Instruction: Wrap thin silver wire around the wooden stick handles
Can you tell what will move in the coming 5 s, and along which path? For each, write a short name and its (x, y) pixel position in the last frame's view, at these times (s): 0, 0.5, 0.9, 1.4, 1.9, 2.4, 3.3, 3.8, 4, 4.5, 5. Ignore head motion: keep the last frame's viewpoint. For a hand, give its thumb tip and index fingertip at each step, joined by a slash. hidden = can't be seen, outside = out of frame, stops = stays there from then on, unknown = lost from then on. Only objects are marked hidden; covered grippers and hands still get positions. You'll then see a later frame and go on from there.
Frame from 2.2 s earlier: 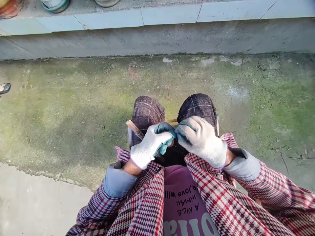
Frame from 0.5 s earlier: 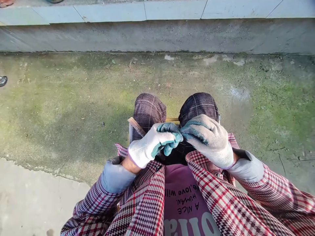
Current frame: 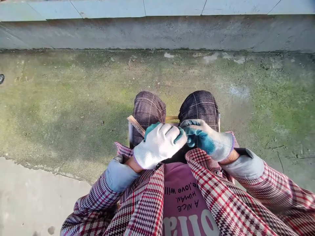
thin silver wire: (185, 133) (181, 134) (180, 136) (180, 129) (179, 130) (180, 132) (180, 132) (179, 133) stops
left hand: (178, 135)/(181, 134) (176, 137)/(176, 135) (177, 139)/(175, 138) (175, 137)/(177, 137) (176, 134)/(173, 133) (178, 137)/(177, 137) (177, 137)/(179, 137) (177, 138)/(174, 138) (177, 139)/(176, 138) (177, 139)/(176, 138) (176, 140)/(178, 137)
right hand: (181, 131)/(186, 136) (185, 135)/(181, 134) (187, 137)/(182, 135) (180, 132)/(182, 133) (184, 133)/(179, 130) (185, 135)/(181, 133) (181, 134)/(184, 139) (184, 135)/(180, 132) stops

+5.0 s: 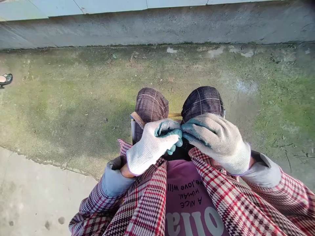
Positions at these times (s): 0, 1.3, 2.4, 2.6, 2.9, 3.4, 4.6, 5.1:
left hand: (179, 137)/(182, 134) (179, 134)/(179, 133) (183, 138)/(175, 140) (181, 138)/(172, 140) (179, 137)/(179, 139) (180, 132)/(182, 130) (183, 135)/(170, 138) (184, 135)/(178, 135)
right hand: (188, 134)/(183, 130) (185, 134)/(182, 135) (191, 134)/(184, 131) (190, 134)/(185, 133) (185, 134)/(188, 137) (185, 129)/(193, 138) (191, 135)/(179, 131) (188, 132)/(183, 128)

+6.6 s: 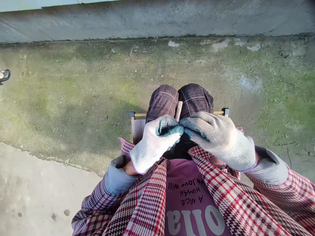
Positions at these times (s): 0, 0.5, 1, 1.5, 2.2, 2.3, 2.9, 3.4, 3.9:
thin silver wire: (180, 125) (184, 129) (184, 130) (185, 126) (184, 125) (184, 125) (184, 121) (188, 116) (189, 115)
left hand: (184, 131)/(178, 133) (183, 134)/(180, 135) (180, 135)/(180, 135) (181, 132)/(182, 131) (176, 132)/(181, 126) (177, 133)/(181, 128) (179, 124)/(178, 122) (176, 127)/(176, 125) (178, 126)/(180, 119)
right hand: (189, 128)/(183, 126) (192, 130)/(188, 132) (191, 131)/(189, 134) (191, 126)/(188, 128) (191, 127)/(188, 130) (190, 128)/(189, 131) (177, 139)/(170, 120) (205, 107)/(200, 113) (200, 114)/(194, 118)

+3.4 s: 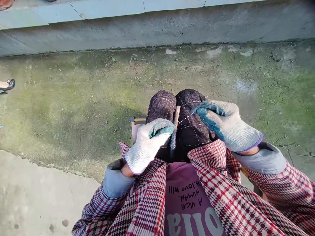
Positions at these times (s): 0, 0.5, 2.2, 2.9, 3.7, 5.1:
thin silver wire: (185, 119) (186, 119) hidden hidden (181, 136) (182, 131)
left hand: (173, 130)/(174, 129) (175, 129)/(178, 123) (180, 137)/(179, 137) (177, 131)/(177, 127) (181, 137)/(175, 139) (174, 132)/(175, 129)
right hand: (199, 111)/(195, 117) (195, 117)/(190, 122) (201, 123)/(197, 126) (199, 123)/(193, 121) (184, 138)/(184, 139) (191, 133)/(188, 135)

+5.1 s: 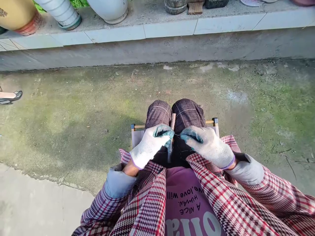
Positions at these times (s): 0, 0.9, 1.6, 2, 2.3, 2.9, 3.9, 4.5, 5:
wire-wrapped wooden stick: (172, 132) (158, 129) (83, 119) (92, 92) (152, 89) (166, 107) (176, 138) (183, 102) (181, 143)
thin silver wire: (177, 135) hidden (143, 103) (113, 74) hidden hidden (170, 126) (178, 114) (179, 115)
left hand: (171, 135)/(171, 133) (170, 135)/(162, 123) (68, 102)/(88, 93) (80, 73)/(91, 74) (150, 85)/(154, 86) (173, 116)/(176, 104) (161, 119)/(164, 119) (169, 122)/(173, 125) (169, 130)/(172, 129)
right hand: (186, 137)/(183, 138) (227, 116)/(224, 118) (179, 112)/(181, 114) (190, 86)/(189, 87) (164, 121)/(168, 116) (183, 126)/(182, 130) (194, 142)/(188, 133) (193, 112)/(193, 108) (196, 144)/(193, 142)

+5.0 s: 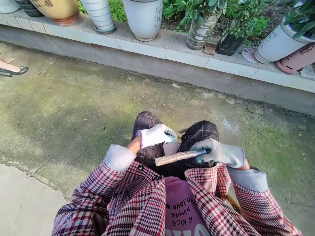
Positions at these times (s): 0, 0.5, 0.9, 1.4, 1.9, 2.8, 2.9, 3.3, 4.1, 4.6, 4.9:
wire-wrapped wooden stick: (182, 156) (204, 112) (194, 120) (181, 152) (182, 153) (177, 157) (187, 131) (193, 127) (189, 132) (190, 122) (186, 130)
thin silver wire: (185, 129) (186, 130) (186, 131) (179, 141) (180, 140) (182, 135) (182, 134) (183, 133) hidden hidden (180, 134)
left hand: (174, 141)/(177, 141) (178, 133)/(183, 131) (180, 137)/(182, 138) (173, 131)/(177, 130) (176, 133)/(179, 131) (174, 129)/(176, 129) (180, 137)/(181, 139) (175, 134)/(177, 136) (174, 135)/(175, 137) (181, 143)/(183, 144) (174, 132)/(175, 134)
right hand: (197, 159)/(193, 157) (204, 130)/(205, 132) (204, 130)/(203, 123) (198, 158)/(196, 155) (199, 162)/(195, 158) (196, 166)/(187, 157) (195, 150)/(191, 145) (203, 136)/(201, 131) (200, 140)/(197, 135) (196, 139)/(194, 138) (197, 138)/(196, 134)

